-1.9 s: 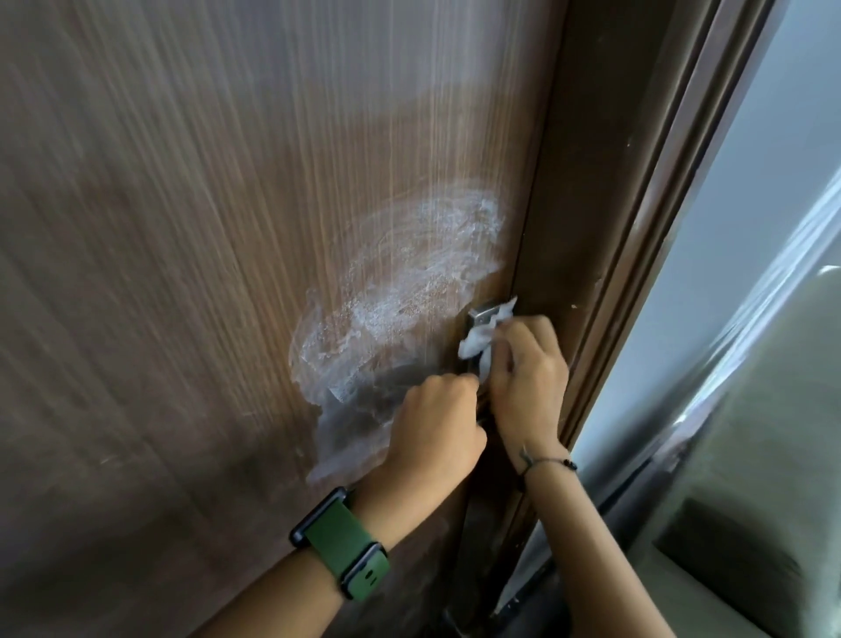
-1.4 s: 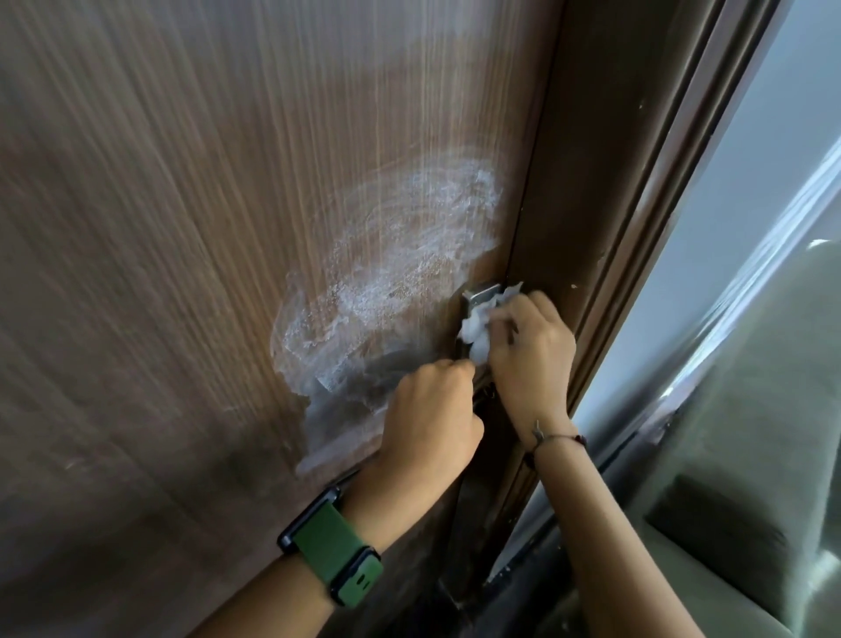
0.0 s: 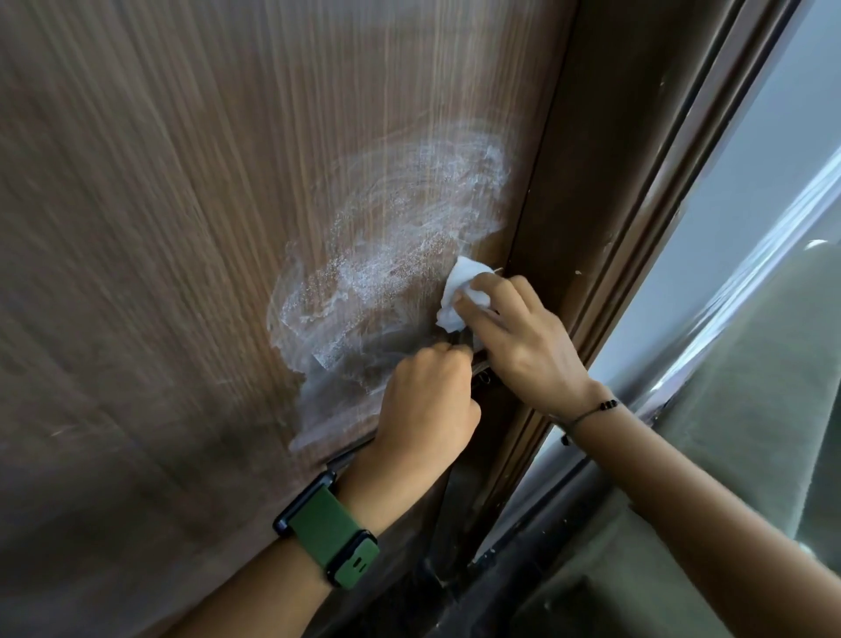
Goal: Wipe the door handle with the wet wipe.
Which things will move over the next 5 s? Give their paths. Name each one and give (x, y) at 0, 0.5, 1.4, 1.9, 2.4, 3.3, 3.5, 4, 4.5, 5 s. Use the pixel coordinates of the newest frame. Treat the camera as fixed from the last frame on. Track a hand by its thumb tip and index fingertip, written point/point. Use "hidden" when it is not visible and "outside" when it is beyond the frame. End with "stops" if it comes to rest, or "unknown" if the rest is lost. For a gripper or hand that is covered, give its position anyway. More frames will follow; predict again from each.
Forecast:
white wet wipe: (460, 289) (446, 317) (496, 300) (494, 317) (493, 325) (495, 329) (501, 337) (504, 336) (496, 340) (497, 345)
left hand: (456, 368)/(464, 367) (455, 368)/(467, 353) (456, 377)/(465, 368) (456, 374)/(472, 358) (457, 373)/(473, 352) (459, 373)/(474, 355) (454, 369)/(471, 354) (461, 364)/(472, 342) (462, 368)/(477, 334) (458, 365)/(471, 341)
right hand: (479, 311)/(468, 295) (473, 318)/(478, 326) (514, 302)/(488, 305) (506, 327)/(490, 299) (504, 328)/(490, 324) (510, 318)/(504, 323) (522, 325)/(498, 321) (545, 343)/(485, 336) (555, 353)/(472, 337) (494, 354)/(488, 363)

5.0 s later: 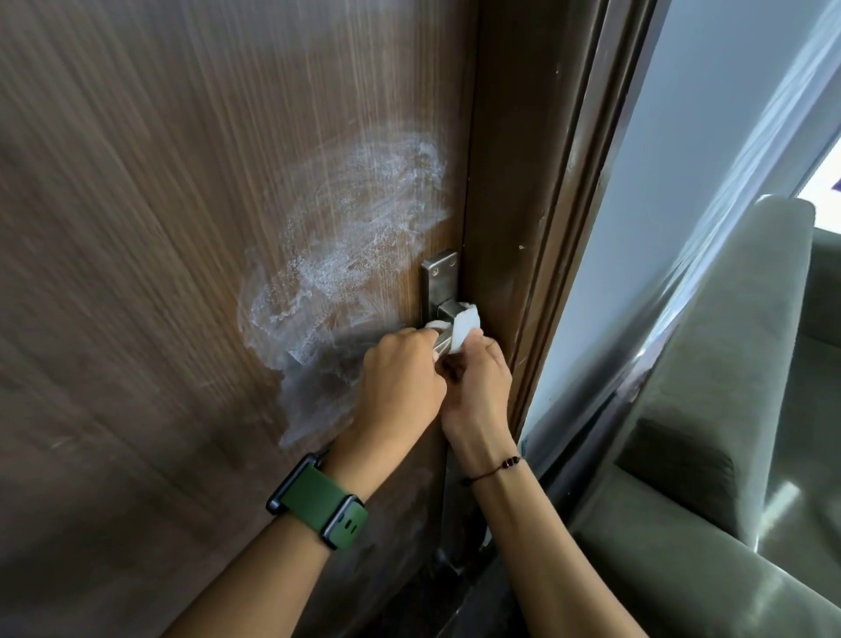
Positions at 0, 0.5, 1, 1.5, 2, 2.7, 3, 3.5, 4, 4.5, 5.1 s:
white wet wipe: (463, 325) (461, 324) (446, 319) (445, 328) (424, 356) (445, 335) (444, 335) (426, 350) (408, 367) (405, 371) (445, 340)
left hand: (426, 347)/(436, 324) (433, 328)/(424, 337) (382, 336)/(383, 376) (386, 330)/(390, 335) (378, 323)/(398, 342) (407, 376)/(453, 381) (419, 386)/(462, 390) (397, 399)/(432, 396) (362, 399)/(403, 396) (384, 375)/(385, 352) (397, 360)/(411, 348)
right hand: (462, 335)/(455, 342) (465, 322)/(429, 325) (478, 320)/(430, 317) (445, 336)/(415, 327) (419, 360)/(392, 377) (454, 314)/(448, 316) (455, 321)/(445, 325) (390, 371)/(387, 378) (399, 372)/(416, 343) (407, 361)/(407, 356) (466, 334)/(438, 331)

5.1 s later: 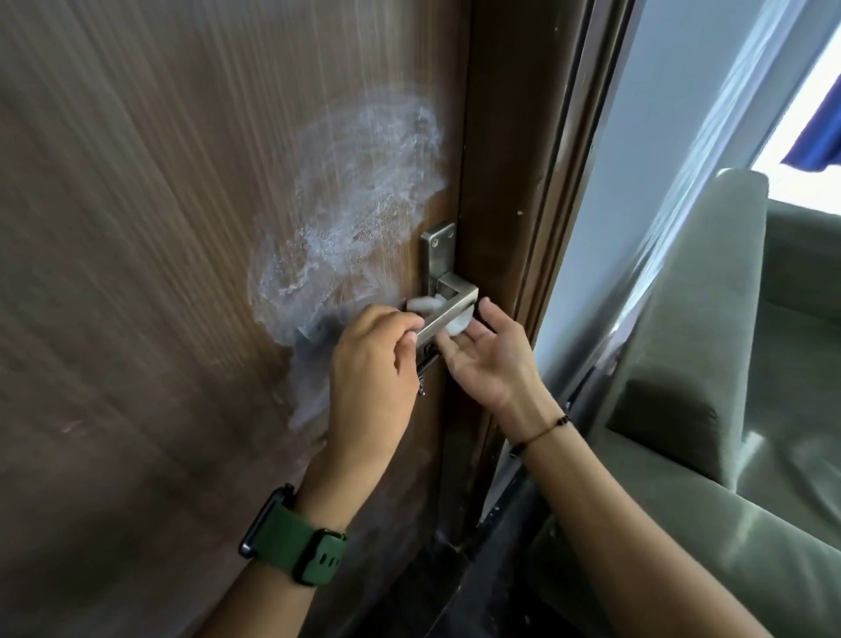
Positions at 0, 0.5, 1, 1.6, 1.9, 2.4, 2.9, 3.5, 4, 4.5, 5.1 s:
white wet wipe: (447, 313) (433, 297) (428, 280) (423, 260) (432, 246) (355, 203) (261, 186) (129, 172) (37, 173) (23, 198) (41, 222)
brown wooden door: (230, 263) (230, 263) (230, 263) (230, 263) (213, 288) (128, 305) (80, 236) outside outside outside outside
metal lever door handle: (444, 314) (444, 314) (472, 272) (430, 249) (413, 240) (387, 226) (238, 164) (130, 141) (67, 161) (38, 177) (36, 181)
left hand: (407, 331)/(420, 319) (406, 337)/(417, 313) (464, 290)/(444, 302) (465, 330)/(460, 353) (459, 318)/(454, 346) (379, 254)/(379, 279) (271, 204)/(278, 231) (154, 178)/(151, 208) (72, 177)/(76, 208) (38, 192)/(50, 210) (28, 197)/(53, 209)
right hand: (468, 306)/(439, 305) (435, 322)/(416, 310) (453, 349)/(448, 340) (442, 270)/(446, 272) (451, 252)/(442, 255) (373, 210)/(359, 207) (278, 196)/(256, 179) (124, 171)/(130, 174) (33, 172)/(43, 176) (28, 205)/(28, 204) (16, 219)/(30, 222)

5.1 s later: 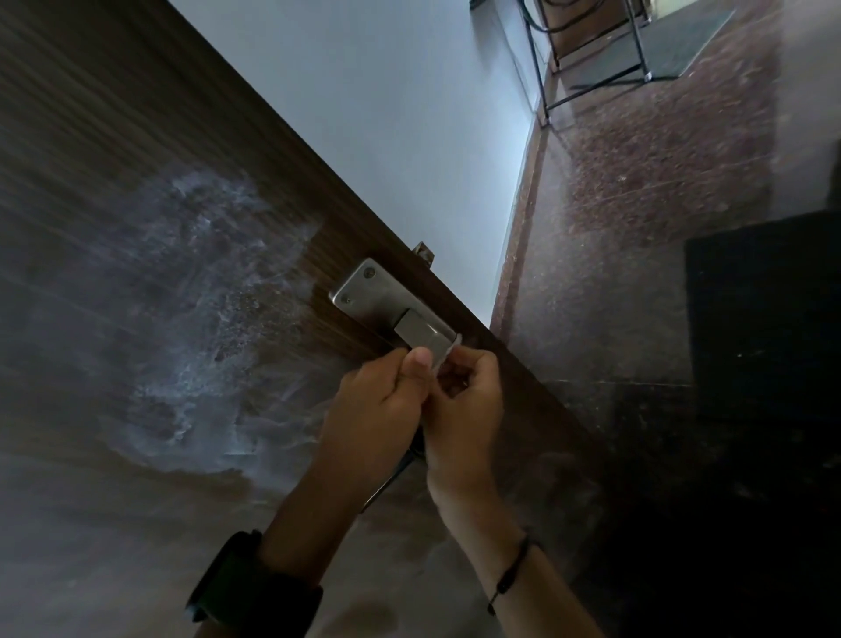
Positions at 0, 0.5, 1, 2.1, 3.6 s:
white wet wipe: (449, 353) (443, 248) (437, 264) hidden (376, 271)
brown wooden door: (204, 355) (177, 339) (191, 343) (227, 344) (200, 406)
metal lever door handle: (426, 338) (429, 350) (442, 363) (428, 344) (439, 376)
left hand: (422, 346)/(438, 402) (439, 361)/(426, 422) (452, 376)/(439, 441) (439, 359)/(423, 414) (453, 385)/(439, 429)
right hand: (415, 353)/(436, 351) (446, 246)/(431, 213) (435, 254)/(442, 274) (421, 226)/(422, 256) (392, 272)/(379, 257)

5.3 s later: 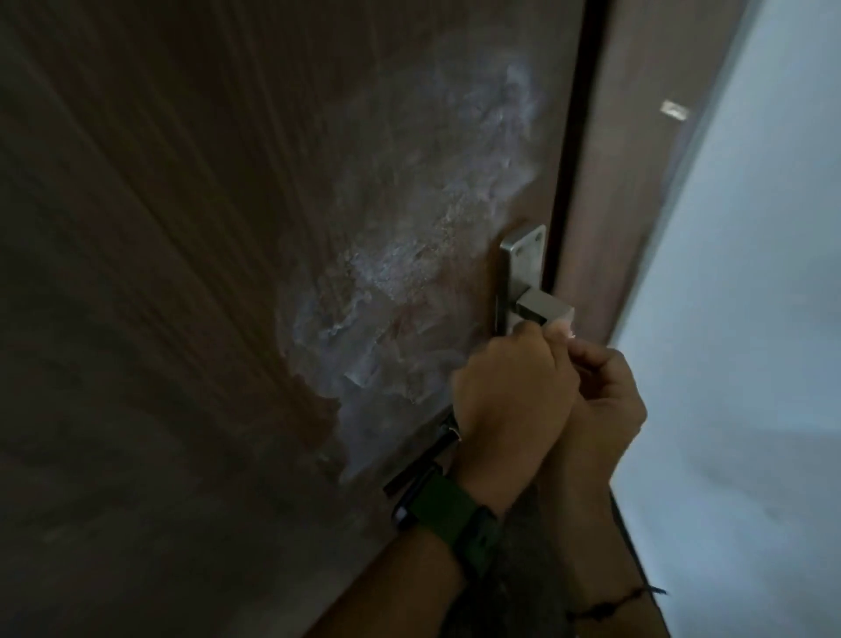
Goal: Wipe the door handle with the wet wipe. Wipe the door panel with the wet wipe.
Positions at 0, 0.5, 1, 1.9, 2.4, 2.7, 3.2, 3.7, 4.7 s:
brown wooden door: (269, 289) (439, 486) hidden hidden hidden hidden hidden hidden hidden
metal lever door handle: (547, 310) outside hidden hidden hidden hidden hidden hidden hidden
left hand: (565, 315)/(544, 348) outside unknown

